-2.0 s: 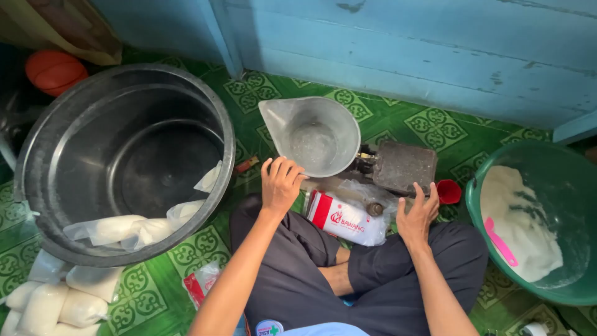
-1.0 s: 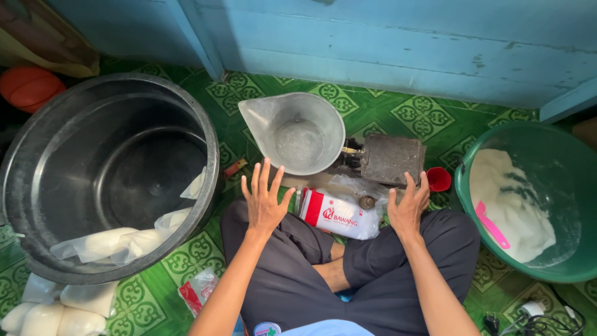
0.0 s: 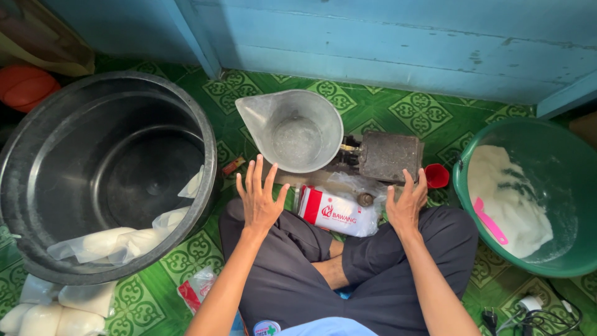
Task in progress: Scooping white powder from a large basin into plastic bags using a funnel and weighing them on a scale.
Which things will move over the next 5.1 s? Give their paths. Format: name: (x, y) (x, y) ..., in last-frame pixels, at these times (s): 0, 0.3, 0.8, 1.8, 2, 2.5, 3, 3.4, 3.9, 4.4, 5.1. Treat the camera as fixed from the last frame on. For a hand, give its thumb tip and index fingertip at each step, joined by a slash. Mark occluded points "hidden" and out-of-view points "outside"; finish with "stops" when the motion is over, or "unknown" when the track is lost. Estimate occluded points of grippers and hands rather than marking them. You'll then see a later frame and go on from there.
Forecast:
left hand: (288, 184)/(276, 164) (288, 173)/(278, 164) (297, 175)/(280, 171) (291, 186)/(284, 163) stops

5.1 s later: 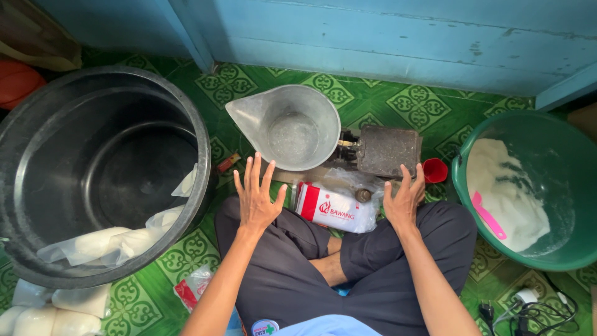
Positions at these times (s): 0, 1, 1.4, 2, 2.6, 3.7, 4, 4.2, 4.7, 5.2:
larger brass scale weight: hidden hidden hidden hidden hidden hidden hidden hidden (375, 212) (405, 168)
left hand: (284, 185)/(275, 162) (284, 185)/(274, 162) (283, 186)/(271, 163) (277, 200)/(261, 179) (285, 217)/(274, 201) (287, 212)/(276, 201) (286, 212)/(275, 201) (287, 211)/(275, 200) (370, 240)/(361, 211) (395, 192)/(393, 186)
right hand: (389, 184)/(402, 166) (389, 184)/(402, 166) (389, 184)/(402, 166) (394, 181)/(413, 163) (362, 233)/(366, 222) (374, 218)/(379, 204) (370, 215)/(371, 206) (372, 216)/(374, 212) (373, 219)/(379, 206) (399, 173)/(409, 163)

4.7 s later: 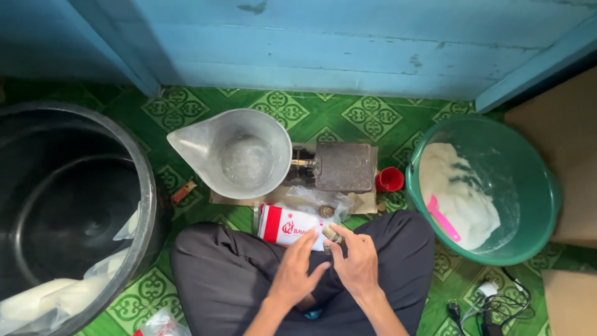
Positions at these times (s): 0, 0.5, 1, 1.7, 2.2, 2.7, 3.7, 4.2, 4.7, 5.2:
larger brass scale weight: (331, 233) (355, 187) (359, 164) (353, 160) stops
smaller brass scale weight: hidden (341, 208) (349, 183) hidden hidden hidden hidden (347, 167) stops
left hand: (328, 264)/(317, 234) (348, 210)/(347, 205) (358, 184)/(352, 180) (351, 174)/(348, 170) (350, 174)/(346, 170) (350, 171)/(347, 168) (347, 171)/(346, 168) (346, 173)/(344, 167) (297, 258)/(295, 251) (304, 255)/(302, 244)
right hand: (329, 241)/(333, 227) (350, 193)/(357, 181) (356, 170)/(355, 162) (354, 165)/(352, 156) (353, 165)/(352, 157) (353, 164)/(352, 155) (355, 162)/(354, 152) (381, 193)/(387, 178) (330, 235)/(333, 225) (330, 232)/(330, 222)

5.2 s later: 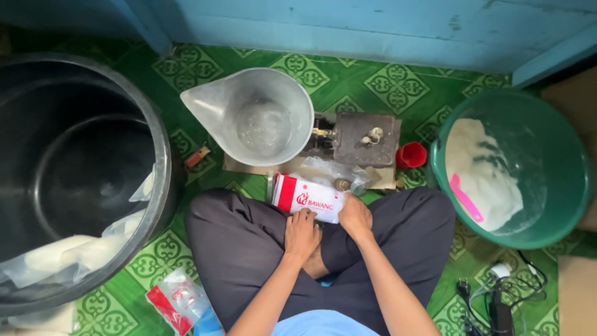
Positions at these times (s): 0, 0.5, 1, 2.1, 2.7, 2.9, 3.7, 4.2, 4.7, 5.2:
red and white pack of plastic bags: (309, 198) (302, 198) (295, 198) (294, 199) (298, 199) (298, 201) (281, 193) (281, 193) (300, 202) (301, 199)
clear plastic bag: hidden hidden (313, 202) (315, 206) (371, 212) (366, 209) (324, 207) (328, 205) (362, 212) (363, 218)
left hand: (317, 227)/(316, 215) (326, 233)/(316, 206) (301, 215)/(298, 201) (299, 218)/(298, 203) (307, 216)/(307, 205) (319, 231)/(310, 210) (302, 210)/(296, 193) (301, 204)/(296, 195) (322, 216)/(300, 188) (335, 221)/(333, 217)
right hand: (345, 205)/(345, 196) (330, 209)/(326, 202) (313, 210)/(326, 204) (318, 211)/(323, 211) (402, 217)/(403, 219) (392, 215)/(393, 217) (352, 204)/(353, 201) (364, 201)/(361, 197) (385, 211)/(380, 200) (392, 213)/(382, 205)

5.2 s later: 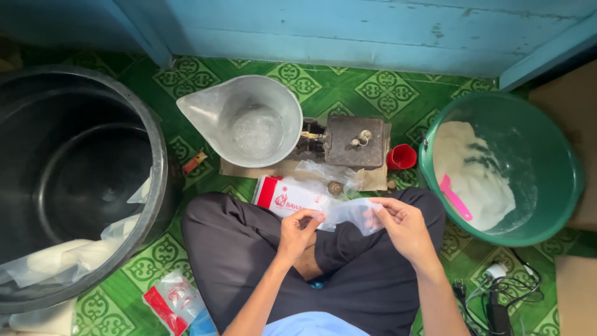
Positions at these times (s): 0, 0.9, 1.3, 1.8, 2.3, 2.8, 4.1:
clear plastic bag: (350, 214) (370, 219) (399, 221) (410, 211) (401, 219) (355, 236) (344, 243)
red plastic cup: (401, 158) (401, 158) (401, 158) (401, 158) (401, 158) (401, 158) (407, 126)
left hand: (324, 217)/(323, 214) (370, 220)/(369, 225) (393, 222)/(387, 230) (404, 215)/(413, 224) (387, 220)/(401, 205) (342, 246)/(354, 232) (331, 247)/(344, 239)
right hand: (376, 207)/(367, 200) (365, 228)/(366, 222) (411, 214)/(408, 217) (424, 221)/(423, 222) (424, 208)/(417, 214) (405, 163)/(403, 141) (406, 139)/(421, 111)

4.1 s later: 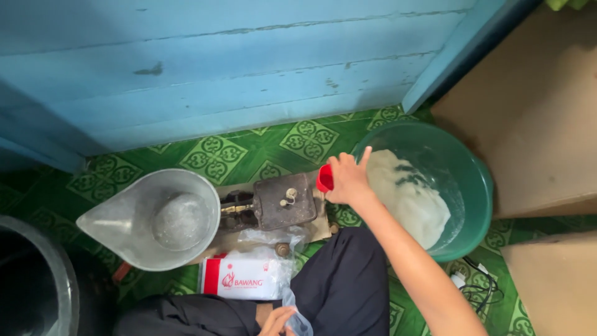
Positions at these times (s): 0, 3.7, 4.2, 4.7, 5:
clear plastic bag: (297, 315) hidden hidden (315, 293) (356, 274)
red plastic cup: (326, 178) (384, 189) stops
right hand: (326, 193)/(332, 163) (460, 177)/(457, 176) (454, 178)/(447, 168) (406, 205)/(416, 186) (390, 253)/(380, 234)

